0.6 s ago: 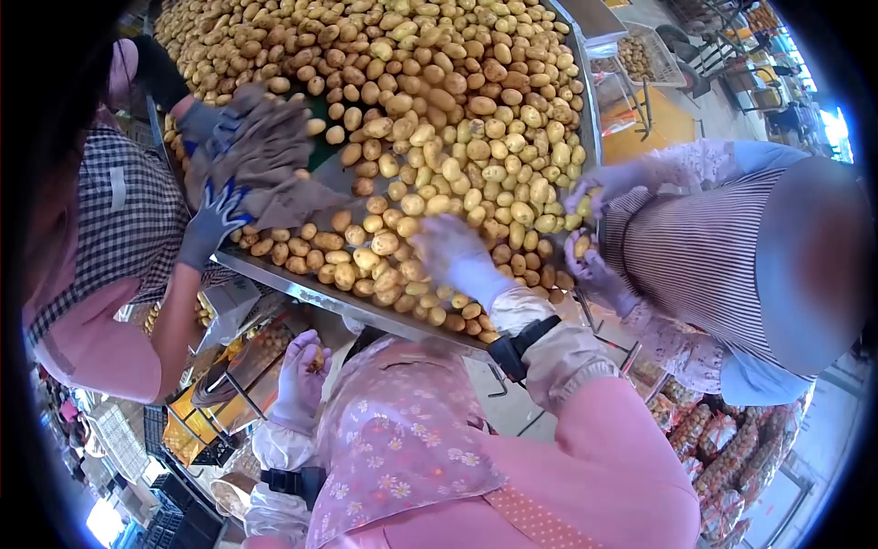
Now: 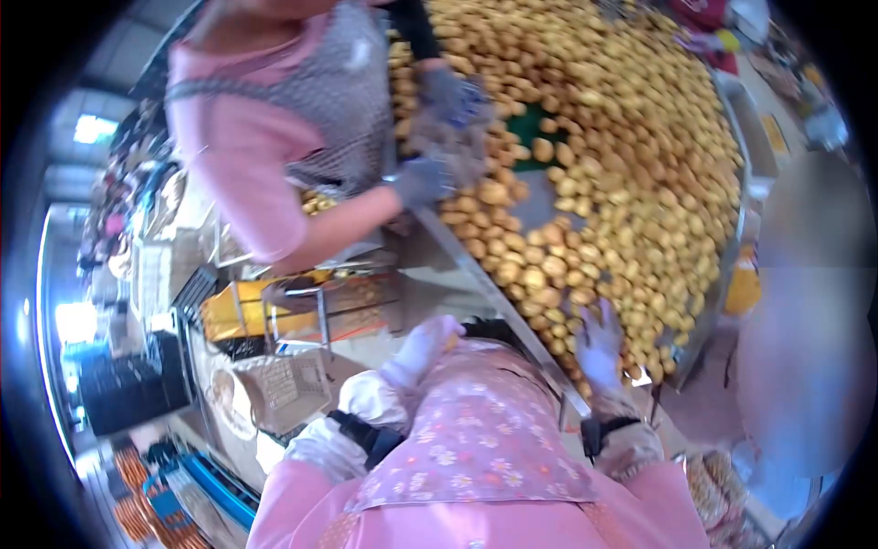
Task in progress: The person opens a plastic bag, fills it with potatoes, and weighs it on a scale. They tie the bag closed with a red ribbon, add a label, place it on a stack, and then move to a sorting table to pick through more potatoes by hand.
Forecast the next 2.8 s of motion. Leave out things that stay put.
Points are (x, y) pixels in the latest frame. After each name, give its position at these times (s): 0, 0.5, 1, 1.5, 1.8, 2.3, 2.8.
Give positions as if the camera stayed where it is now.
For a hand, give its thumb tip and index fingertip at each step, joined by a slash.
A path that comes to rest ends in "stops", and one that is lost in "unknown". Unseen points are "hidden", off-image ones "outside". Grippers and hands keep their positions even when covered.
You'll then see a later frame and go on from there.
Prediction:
small yellow-brown potato: (450, 342) (335, 324) hidden hidden hidden hidden hidden
left hand: (450, 321)/(459, 331) (343, 330)/(332, 309) (226, 346)/(233, 347) (439, 338)/(448, 316) (525, 293)/(534, 268) (541, 351)/(554, 339) (516, 309)/(525, 290)
right hand: (584, 327)/(587, 312) (582, 367)/(588, 350) (572, 386)/(574, 375) (553, 362)/(562, 345) (547, 362)/(557, 346) (562, 312)/(574, 284) (588, 359)/(598, 349)

